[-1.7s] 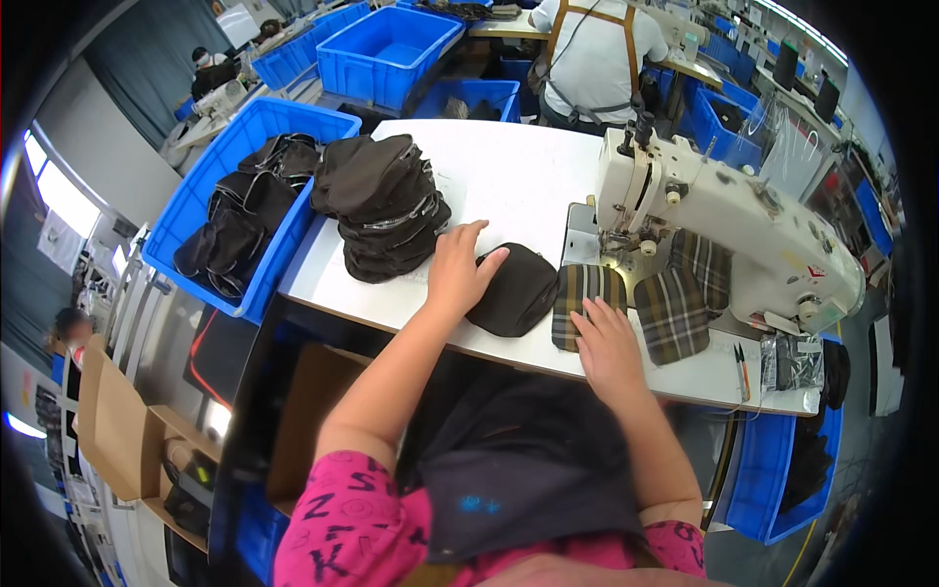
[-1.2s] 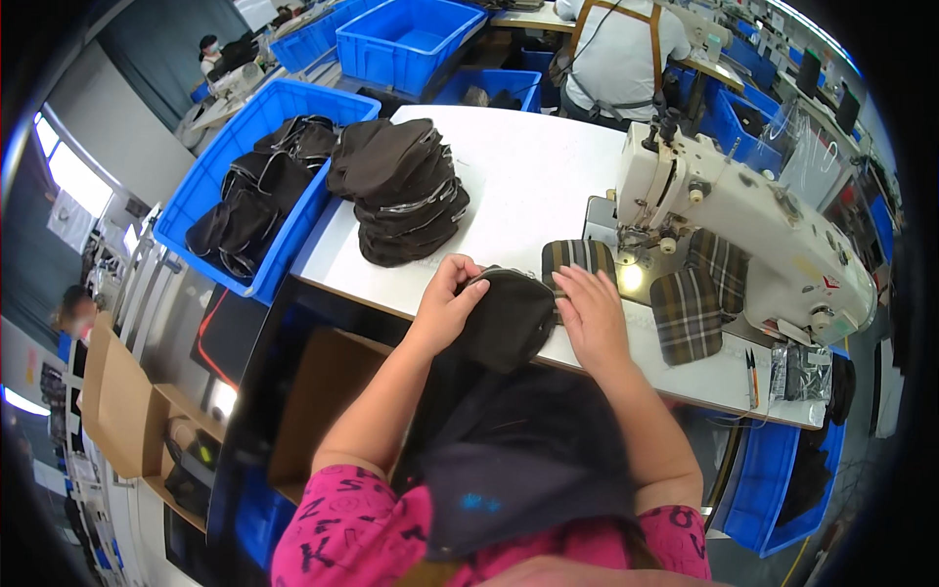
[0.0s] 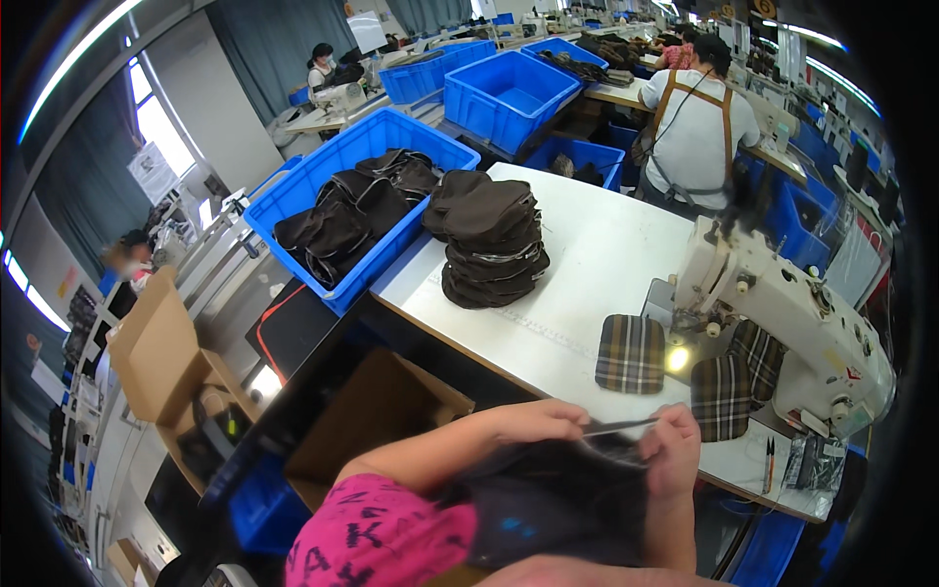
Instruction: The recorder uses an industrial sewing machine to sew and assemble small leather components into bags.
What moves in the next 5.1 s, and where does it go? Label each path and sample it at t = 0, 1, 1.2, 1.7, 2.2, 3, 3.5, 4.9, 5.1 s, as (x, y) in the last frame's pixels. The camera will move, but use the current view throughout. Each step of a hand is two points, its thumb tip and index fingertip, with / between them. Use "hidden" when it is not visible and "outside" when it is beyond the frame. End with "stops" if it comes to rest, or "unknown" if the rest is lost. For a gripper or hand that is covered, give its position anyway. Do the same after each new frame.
dark brown zippered pouch piece: (605, 458) (603, 413) (598, 409) (622, 363) (615, 361) (613, 367) (613, 367) (626, 339) (630, 339)
olive plaid fabric panel: (631, 354) (631, 354) (628, 352) (652, 329) (620, 407) hidden hidden hidden hidden
left hand: (576, 438)/(581, 443) (610, 394)/(619, 390) (606, 377)/(620, 373) (653, 334)/(646, 340) (651, 339)/(651, 335) (647, 342)/(648, 333) (648, 340)/(649, 331) (668, 312)/(680, 301) (666, 311)/(679, 299)
right hand: (657, 420)/(660, 427) (650, 383)/(658, 378) (649, 383)/(655, 364) (647, 386)/(651, 352) (638, 402)/(648, 393) (645, 394)/(646, 381) (643, 396)/(646, 379) (649, 380)/(658, 353) (649, 379)/(659, 353)

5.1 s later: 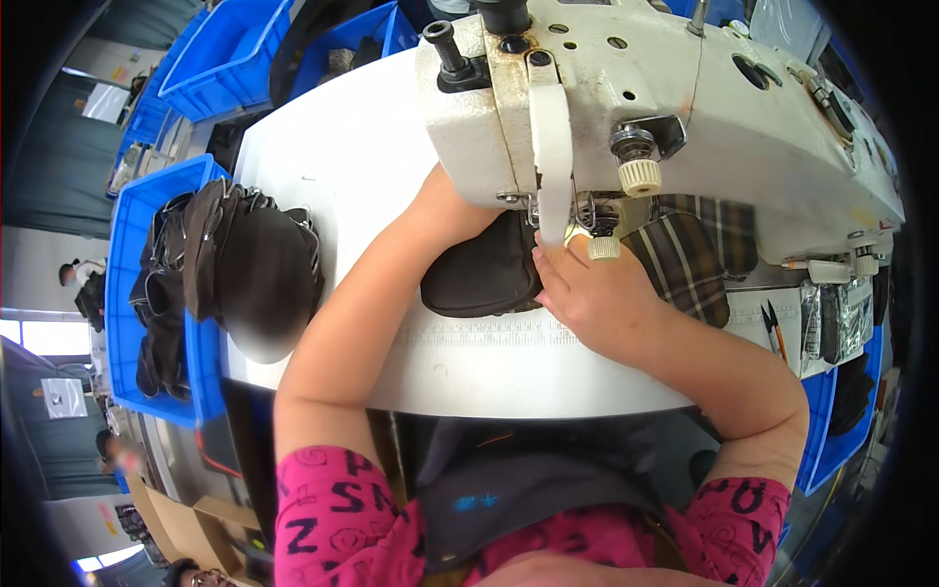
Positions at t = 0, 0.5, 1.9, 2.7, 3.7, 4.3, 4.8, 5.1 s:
dark brown zippered pouch piece: (481, 264) (478, 237) (474, 219) (479, 221) (482, 208) (476, 197) stops
left hand: (516, 188)/(527, 157) (514, 301)/(536, 251) (520, 270)/(530, 232) unknown
right hand: (544, 297)/(538, 255) (550, 306)/(565, 287) (542, 306)/(552, 271) (552, 300)/(559, 274) (553, 275)/(562, 269) (550, 241)/(553, 235) (539, 233)/(542, 230) (540, 236)/(539, 224)

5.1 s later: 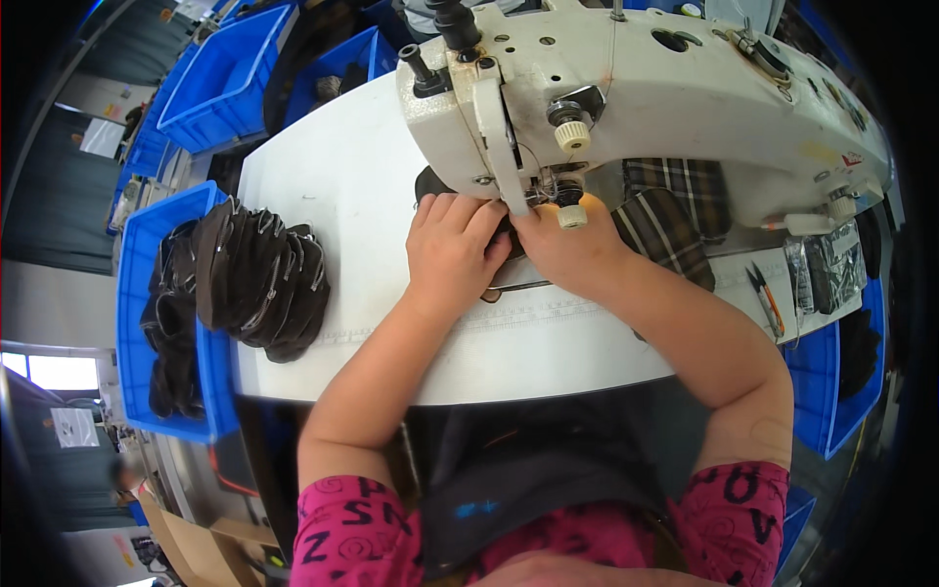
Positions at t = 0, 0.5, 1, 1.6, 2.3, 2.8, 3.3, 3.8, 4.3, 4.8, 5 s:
left hand: (497, 230)/(503, 209) (493, 232)/(502, 207) (497, 237)/(505, 209) (500, 244)/(503, 230) (507, 252)/(509, 242) (508, 238)/(508, 227) (500, 229)/(506, 220) (507, 233)/(510, 219) (505, 230)/(506, 219) stops
right hand: (528, 229)/(526, 218) (544, 235)/(533, 220) (537, 239)/(519, 222) (546, 263)/(529, 241) (552, 295)/(546, 274) (557, 278)/(544, 254) (556, 276)/(526, 239) (557, 275)/(533, 235) (555, 270)/(531, 234) (559, 264)/(533, 226) (558, 268)/(524, 233)

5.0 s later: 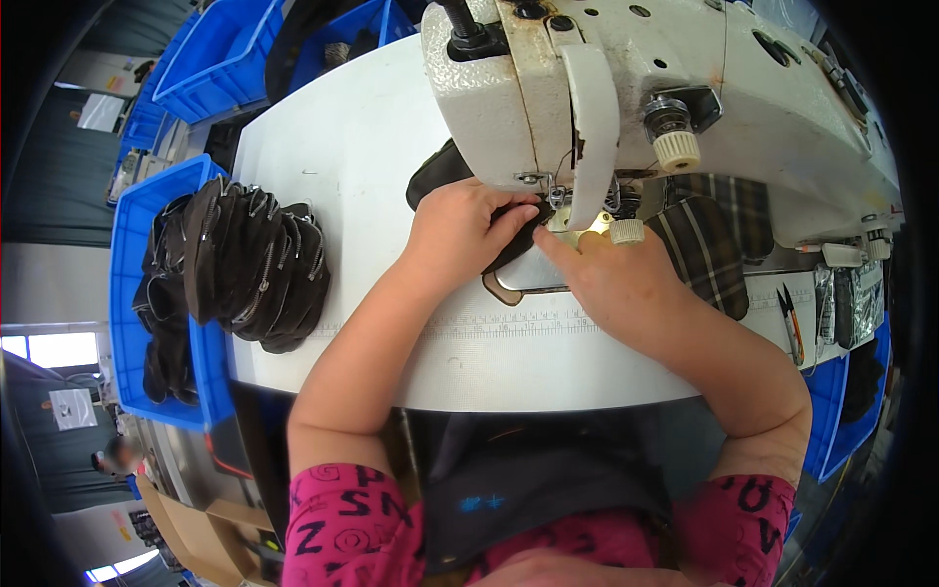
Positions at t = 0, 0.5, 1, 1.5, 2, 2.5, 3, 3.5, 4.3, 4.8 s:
dark brown zippered pouch piece: (472, 201) (471, 219) (471, 229) (470, 226) (472, 219) (474, 218) (473, 222) (477, 226) stops
left hand: (530, 214)/(525, 202) (537, 223)/(527, 212) (521, 275)/(527, 233) (511, 258)/(537, 229) (524, 240)/(537, 219) (522, 226)/(541, 214) (522, 232)/(537, 211) (522, 286)/(540, 224) (518, 261)/(539, 231) (530, 263)/(548, 229)
right hand: (583, 267)/(549, 226) (589, 273)/(562, 251) (579, 277)/(564, 257) (577, 280)/(560, 248) (576, 285)/(555, 239) (575, 282)/(562, 236) (579, 281)/(563, 247) (591, 270)/(572, 240) (567, 314)/(552, 273) (574, 310)/(557, 271)

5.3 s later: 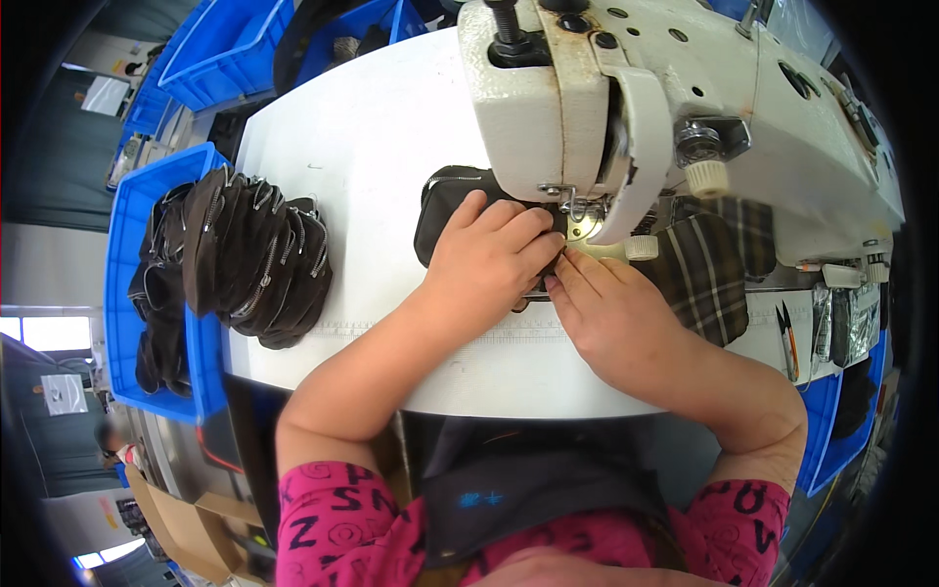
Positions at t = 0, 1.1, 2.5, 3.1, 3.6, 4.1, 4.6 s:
dark brown zippered pouch piece: (487, 229) (492, 216) (488, 213) (489, 211) (490, 213) (485, 207) (485, 205)
left hand: (532, 272)/(553, 238) (548, 246)/(537, 222) (542, 243)/(545, 219) (530, 238)/(544, 225) (518, 270)/(549, 237) (538, 244)/(550, 225) (534, 235)/(546, 221)
right hand: (575, 311)/(562, 276) (582, 254)/(590, 250) (575, 244)/(569, 235) (575, 288)/(558, 255) (583, 302)/(576, 283) (582, 294)/(566, 260) (584, 293)/(562, 248)

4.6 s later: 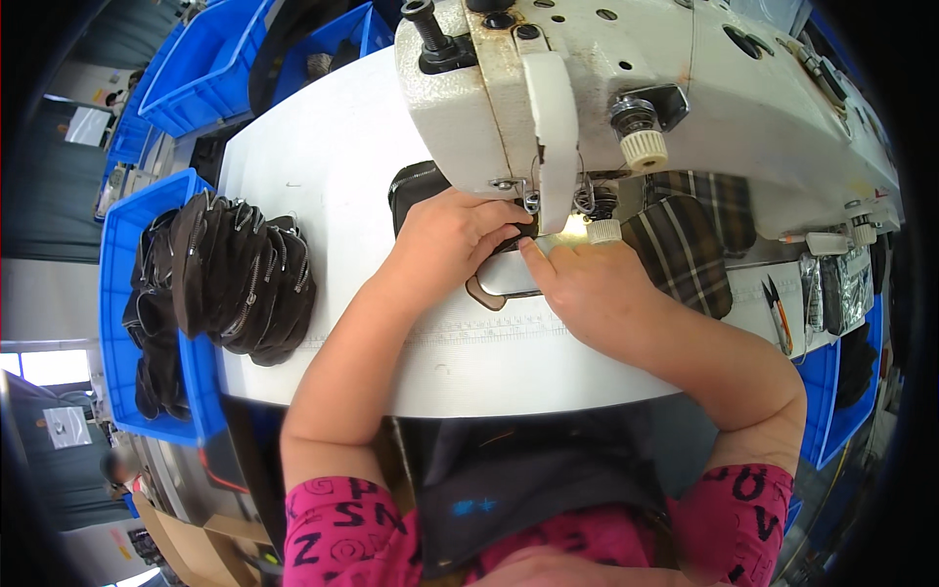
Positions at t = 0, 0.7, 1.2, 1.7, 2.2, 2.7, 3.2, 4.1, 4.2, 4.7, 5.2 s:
dark brown zippered pouch piece: (458, 208) (449, 214) (452, 209) (450, 206) (447, 216) (451, 236) (450, 236) (449, 231) (450, 231) (450, 235) (464, 237)
left hand: (509, 234)/(519, 218) (510, 226)/(517, 213) (515, 221)/(518, 212) (516, 222)/(517, 213) (517, 219)/(515, 209) (498, 272)/(506, 219) (496, 273)/(510, 221) (496, 256)/(524, 223) (498, 258)/(527, 221) (507, 268)/(530, 222) (497, 259)/(509, 221)
right hand: (564, 286)/(537, 244) (563, 276)/(539, 240) (562, 278)/(528, 241) (564, 278)/(528, 242) (563, 275)/(532, 238) (561, 277)/(533, 237) (562, 273)/(518, 245) (554, 280)/(539, 255) (554, 281)/(540, 259) (563, 280)/(544, 258) (553, 284)/(533, 253)

